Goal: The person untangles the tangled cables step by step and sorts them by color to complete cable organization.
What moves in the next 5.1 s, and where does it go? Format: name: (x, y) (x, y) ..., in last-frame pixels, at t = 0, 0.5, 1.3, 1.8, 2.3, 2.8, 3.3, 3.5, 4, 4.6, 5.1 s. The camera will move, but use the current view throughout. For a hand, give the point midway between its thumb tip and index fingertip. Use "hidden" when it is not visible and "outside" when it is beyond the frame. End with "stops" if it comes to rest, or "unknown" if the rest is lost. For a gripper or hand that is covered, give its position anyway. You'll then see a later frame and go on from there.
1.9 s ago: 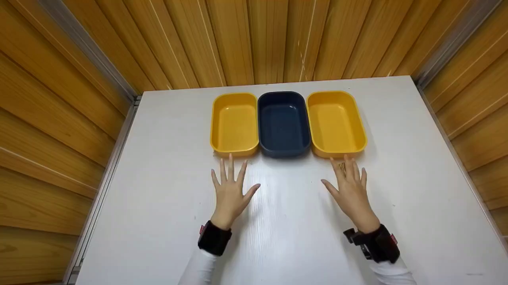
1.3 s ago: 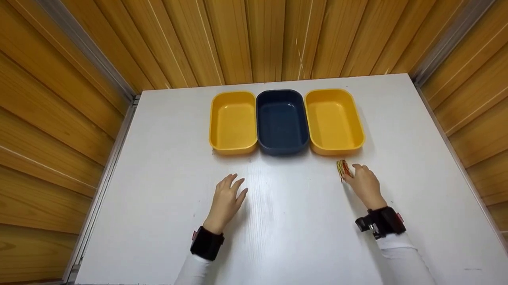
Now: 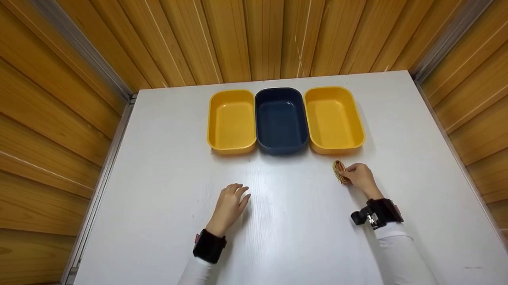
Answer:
bundle of colored wires: (341, 173) (335, 177) (319, 178) (304, 184) (298, 188) (298, 188) (294, 180) (289, 176) (284, 178) (287, 181) (288, 183)
left hand: (252, 195) (254, 196) (269, 185) (284, 172) (296, 183) (298, 195) (294, 187) (290, 183) (287, 184) (290, 186) (292, 187)
right hand: (348, 176) (343, 180) (324, 181) (310, 186) (303, 191) (301, 193) (310, 174) (314, 172) (312, 176) (302, 177) (301, 179)

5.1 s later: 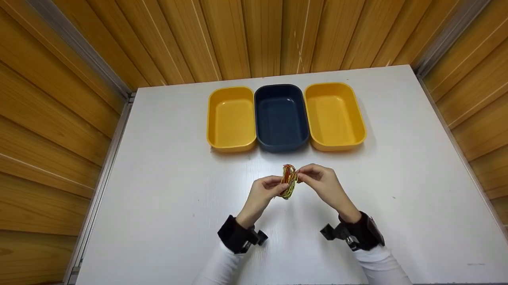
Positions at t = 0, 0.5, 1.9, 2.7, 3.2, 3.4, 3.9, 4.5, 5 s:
bundle of colored wires: (289, 181) (278, 177) (280, 183) (279, 186) (282, 186) (282, 187) (272, 188) (252, 186) (234, 179)
red wire: hidden (296, 182) (312, 168) (319, 165) (322, 165) (323, 166) (330, 165) (357, 159) (347, 133)
left hand: (293, 185) (285, 184) (282, 189) (281, 191) (282, 191) (282, 191) (272, 192) (253, 190) (234, 184)
right hand: (301, 178) (309, 176) (338, 160) (349, 155) (353, 153) (356, 154) (375, 150) (398, 146) (405, 144)

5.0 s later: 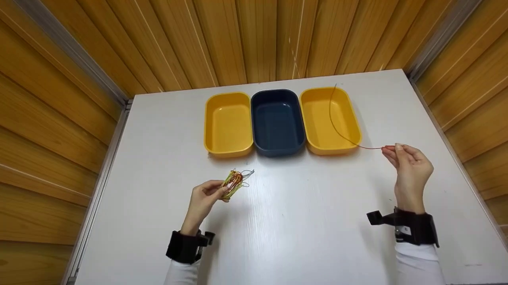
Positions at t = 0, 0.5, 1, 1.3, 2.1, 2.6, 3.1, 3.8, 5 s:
bundle of colored wires: (232, 184) (227, 182) (225, 181) (227, 181) (230, 182) (231, 184) (233, 185) (243, 183) (258, 180)
red wire: (342, 136) (335, 137) (339, 137) (337, 133) (325, 130) (319, 134) (316, 135) (311, 136) (311, 136)
left hand: (231, 189) (228, 188) (225, 186) (225, 187) (230, 187) (230, 190) (233, 190) (242, 187) (258, 185)
right hand: (400, 146) (396, 138) (387, 133) (380, 128) (361, 125) (355, 131) (352, 137) (351, 136) (312, 160)

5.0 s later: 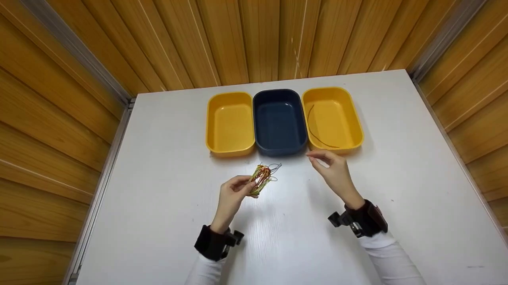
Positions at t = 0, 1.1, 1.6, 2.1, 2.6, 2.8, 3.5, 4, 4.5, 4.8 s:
bundle of colored wires: (260, 180) (267, 182) (267, 182) (269, 183) (271, 184) (271, 184) (236, 188) (237, 186) (239, 187) (242, 187)
gray wire: hidden (281, 171) (283, 171) (285, 171) (286, 172) (288, 172) (308, 148) (309, 148) (309, 144) (309, 135)
left hand: (259, 184) (266, 185) (267, 187) (267, 188) (269, 189) (270, 189) (239, 190) stops
right hand: (314, 159) (293, 172) (293, 173) (295, 172) (299, 168) (301, 167) (348, 147) (349, 144) (347, 138) (342, 132)

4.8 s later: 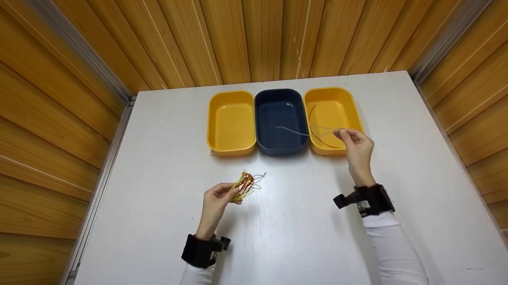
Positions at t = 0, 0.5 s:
gray wire: (311, 135) (302, 125)
right hand: (344, 133) (331, 120)

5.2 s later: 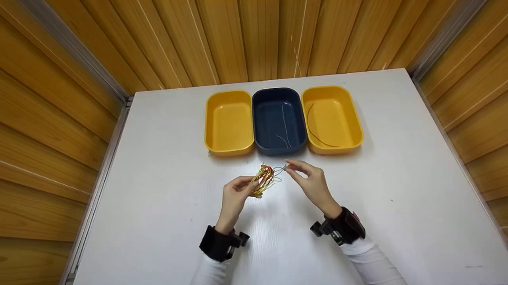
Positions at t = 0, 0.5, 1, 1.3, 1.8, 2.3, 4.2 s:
bundle of colored wires: (263, 180) (264, 181) (265, 182) (266, 183) (270, 184) (270, 185) (247, 189)
gray wire: (280, 169) (280, 171) (282, 173) (284, 172) (286, 171) (289, 168) (311, 168)
left hand: (262, 184) (263, 184) (264, 186) (265, 187) (267, 188) (267, 189) (243, 191)
right hand: (291, 169) (289, 173) (293, 172) (295, 170) (297, 168) (304, 163) (360, 139)

